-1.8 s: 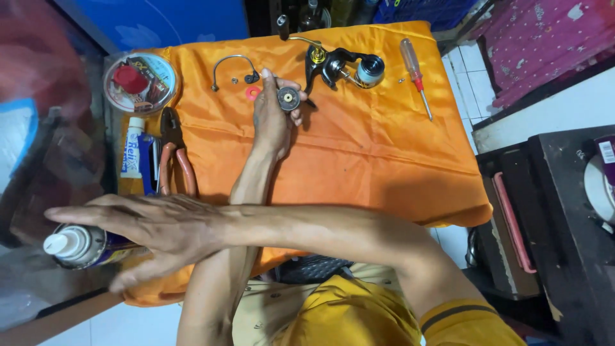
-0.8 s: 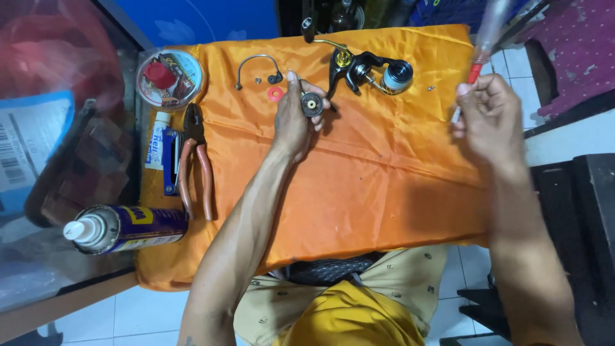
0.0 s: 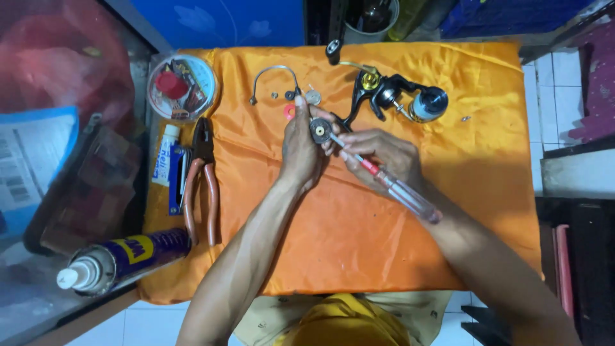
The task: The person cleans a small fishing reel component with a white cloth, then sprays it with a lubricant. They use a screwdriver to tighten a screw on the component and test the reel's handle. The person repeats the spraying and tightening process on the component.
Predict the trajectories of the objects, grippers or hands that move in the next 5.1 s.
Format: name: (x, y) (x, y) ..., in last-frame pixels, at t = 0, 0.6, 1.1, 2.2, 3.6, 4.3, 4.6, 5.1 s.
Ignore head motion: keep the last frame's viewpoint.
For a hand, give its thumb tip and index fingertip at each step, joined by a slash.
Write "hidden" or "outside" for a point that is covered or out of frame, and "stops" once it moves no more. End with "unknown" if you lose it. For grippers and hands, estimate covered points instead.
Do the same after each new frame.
screwdriver with clear and red handle: (386, 179) (391, 175) (389, 184) (394, 189) (391, 193) (390, 193) (393, 188) (388, 192)
left hand: (298, 99)/(332, 116) (304, 103)/(336, 125) (307, 100)/(340, 129) (311, 102)/(340, 133) stops
right hand: (343, 160)/(346, 152) (348, 156)/(353, 150) (346, 166)/(353, 158) (348, 166)/(356, 160) (347, 168)/(357, 165) (344, 172)/(352, 171) (348, 163)/(358, 162) (350, 164)/(357, 166)

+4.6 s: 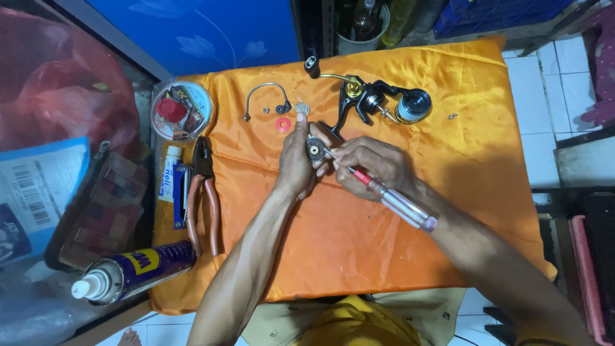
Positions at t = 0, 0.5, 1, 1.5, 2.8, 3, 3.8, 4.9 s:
screwdriver with clear and red handle: (381, 190) (377, 194) (376, 191) (372, 200) (376, 203) (374, 202) (336, 190) (336, 190)
small round reel component with brass center: (315, 149) (314, 148) (313, 147) (314, 147) (310, 141) (302, 138) (314, 143) (317, 146)
left hand: (300, 115)/(330, 143) (300, 115)/(330, 141) (299, 115)/(329, 139) (299, 114)/(330, 138) (290, 112)/(323, 131) (282, 113)/(314, 128) (294, 113)/(325, 135) (308, 116)/(327, 136)
right hand: (335, 169)/(345, 167) (338, 170)/(345, 172) (334, 174)/(344, 171) (331, 178)/(340, 180) (335, 178)/(342, 180) (347, 174)/(354, 179) (371, 141)/(365, 135) (344, 73)/(352, 76)

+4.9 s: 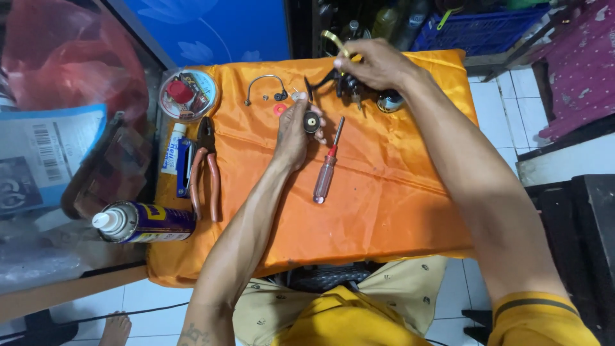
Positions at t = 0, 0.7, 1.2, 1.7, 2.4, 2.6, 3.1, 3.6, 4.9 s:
small round reel component with brass center: (311, 122) (329, 135) (349, 149) (354, 154) (392, 186) (395, 174) (399, 162) (361, 169) (403, 170)
black fishing reel body with gold handle: (346, 81) (367, 81) (385, 73) (393, 69) (431, 42) (423, 45) (413, 48) (402, 63) (418, 50)
left hand: (304, 95)/(320, 114) (330, 109)/(344, 119) (349, 123)/(374, 87) (351, 130)/(378, 86) (395, 157)/(423, 100) (393, 144)/(418, 91) (402, 132)/(418, 76) (359, 139)/(379, 94) (403, 141)/(416, 84)
right hand: (335, 63)/(341, 68) (384, 58)/(382, 70) (411, 60)/(409, 62) (428, 57)/(419, 48) (473, 48)/(481, 26) (460, 54)/(465, 33) (442, 61)/(442, 42) (428, 72)/(430, 48) (431, 71)/(453, 42)

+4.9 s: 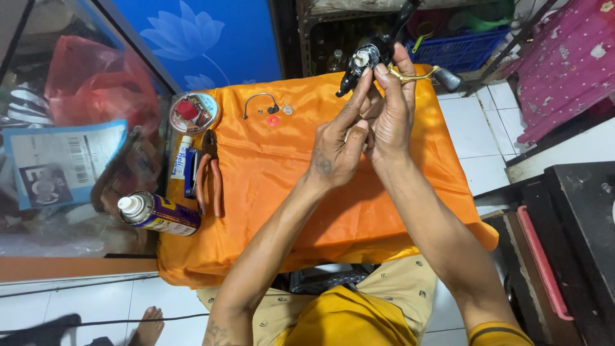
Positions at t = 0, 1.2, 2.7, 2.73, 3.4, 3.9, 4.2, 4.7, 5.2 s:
small round reel component with brass center: (365, 146) hidden (307, 137) (306, 136) (309, 139) (302, 136) (300, 133) (284, 125) (284, 127)
black fishing reel body with gold handle: (370, 57) (403, 1) (328, 112) (328, 111) (326, 109) (332, 111) (335, 110) (342, 113) (336, 111)
left hand: (362, 123)/(366, 78) (390, 93)/(395, 37) (303, 124)/(315, 107) (304, 124)/(315, 108) (305, 126)/(318, 108) (298, 122)/(313, 111) (295, 119)/(311, 111) (275, 108)/(294, 112) (263, 106)/(296, 118)
right hand: (380, 70)/(397, 49) (422, 20)/outside (331, 100)/(332, 98) (331, 100)/(332, 96) (326, 124)/(333, 98) (341, 118)/(348, 100) (344, 114)/(346, 98) (357, 122)/(352, 105) (336, 157)/(324, 149)

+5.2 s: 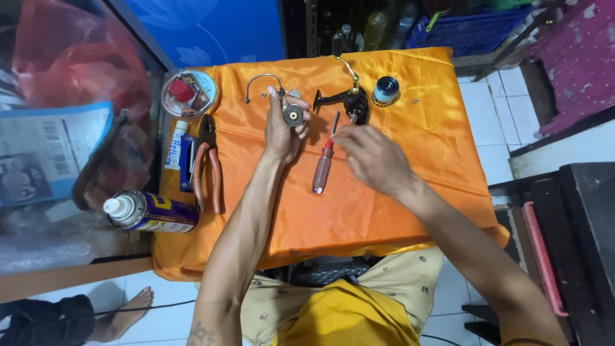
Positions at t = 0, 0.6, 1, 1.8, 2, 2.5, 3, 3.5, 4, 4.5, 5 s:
screwdriver with clear and red handle: (327, 153) (319, 176) (392, 99) (404, 121) (388, 141) (365, 151) (362, 152) (360, 159) stops
small round reel component with brass center: (293, 115) (286, 115) (297, 115) (270, 61) (300, 104) (310, 120) (311, 121) (312, 121) stops
left hand: (271, 91)/(307, 106) (257, 91)/(300, 105) (268, 90)/(310, 105) (246, 35)/(279, 50) (283, 77)/(311, 92) (294, 91)/(325, 109) (297, 94)/(324, 112) (299, 95)/(324, 113) (302, 96)/(325, 113) stops
right hand: (351, 152)/(338, 143) (328, 164)/(324, 161) (366, 109)/(364, 90) (368, 113)/(363, 98) (349, 121)/(345, 110) (329, 134)/(327, 130) (327, 134)/(331, 132) (325, 140)/(330, 139) (331, 137)/(335, 136) (328, 144)/(331, 146) (328, 143)/(332, 142)

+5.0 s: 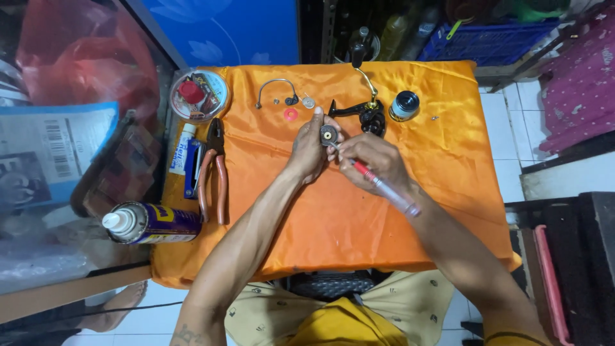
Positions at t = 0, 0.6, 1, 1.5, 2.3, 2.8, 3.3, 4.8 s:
left hand: (318, 108)/(340, 128) (319, 110)/(341, 130) (319, 108)/(340, 128) (318, 108)/(341, 130) (322, 111)/(344, 134) (325, 110)/(345, 137) (326, 110)/(345, 140) (329, 112)/(345, 145)
right hand: (340, 160)/(345, 159) (340, 164)/(344, 164) (343, 160)/(347, 163) (340, 161)/(346, 160) (345, 149)/(353, 150) (345, 158)/(351, 156) stops

